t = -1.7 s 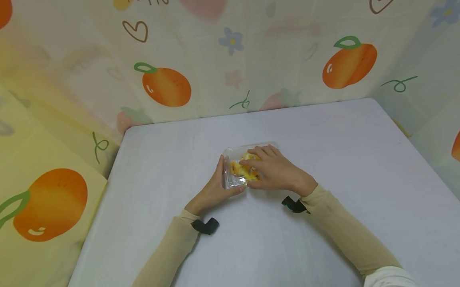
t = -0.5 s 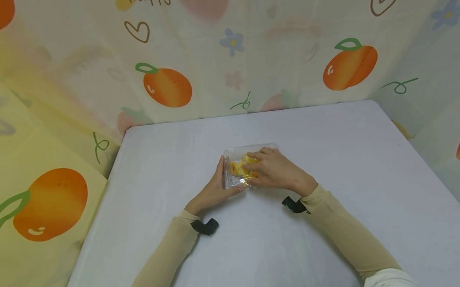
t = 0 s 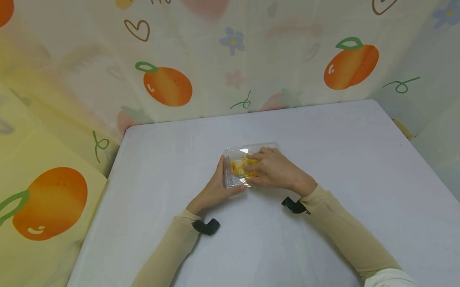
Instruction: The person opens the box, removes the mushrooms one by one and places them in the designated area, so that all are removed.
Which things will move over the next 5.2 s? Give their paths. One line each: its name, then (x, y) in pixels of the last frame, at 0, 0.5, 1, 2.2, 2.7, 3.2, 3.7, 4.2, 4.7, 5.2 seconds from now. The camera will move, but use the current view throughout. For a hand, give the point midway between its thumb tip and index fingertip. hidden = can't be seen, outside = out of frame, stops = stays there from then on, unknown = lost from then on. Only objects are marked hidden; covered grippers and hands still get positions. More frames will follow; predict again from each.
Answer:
clear plastic clamshell box: (251, 167) (252, 166) (251, 166) (251, 165) (251, 164) (253, 163) (253, 160) (254, 156) stops
right hand: (242, 177) (242, 176) (241, 176) (242, 170) (242, 158) (257, 143) (268, 125) (277, 125) (275, 121) (275, 125)

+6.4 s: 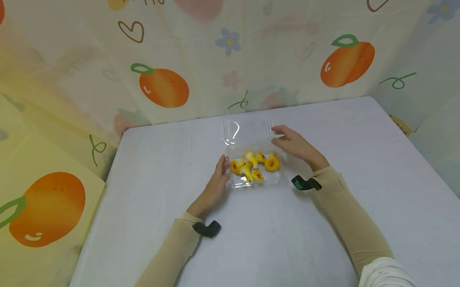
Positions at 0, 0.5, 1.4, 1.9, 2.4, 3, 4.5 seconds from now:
left hand: (223, 163) (223, 164) (223, 164) (223, 163) (224, 163) (222, 167) (227, 173)
right hand: (267, 135) (268, 135) (258, 131) (246, 140) (244, 150) (245, 152) (245, 157)

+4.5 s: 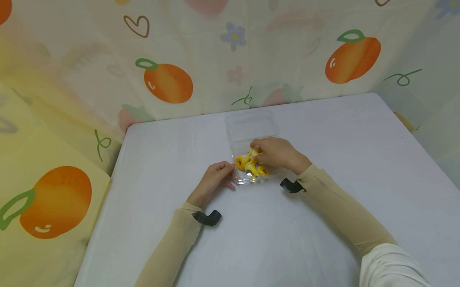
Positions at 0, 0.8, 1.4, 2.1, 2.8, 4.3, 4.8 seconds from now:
pale yellow toy mushroom: (254, 153) (254, 152) (255, 147) (262, 141) (270, 137) (288, 130) (293, 129)
right hand: (249, 154) (248, 154) (248, 148) (256, 143) (263, 137) (282, 127) (286, 125)

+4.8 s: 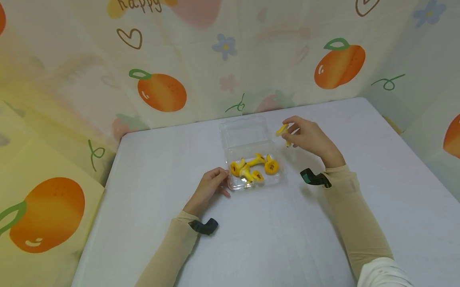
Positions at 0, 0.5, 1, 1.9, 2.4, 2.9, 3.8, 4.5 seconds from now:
pale yellow toy mushroom: (285, 133) (287, 133) (290, 133) (292, 136) (293, 139) (292, 142) stops
right hand: (278, 130) (281, 130) (284, 130) (286, 133) (287, 136) (287, 138) stops

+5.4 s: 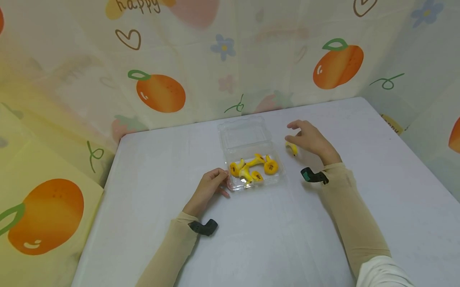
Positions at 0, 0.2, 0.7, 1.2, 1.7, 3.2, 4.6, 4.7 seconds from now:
right hand: (283, 133) (281, 131) (274, 129) (262, 136) (252, 140) (237, 167) (236, 174) (236, 174)

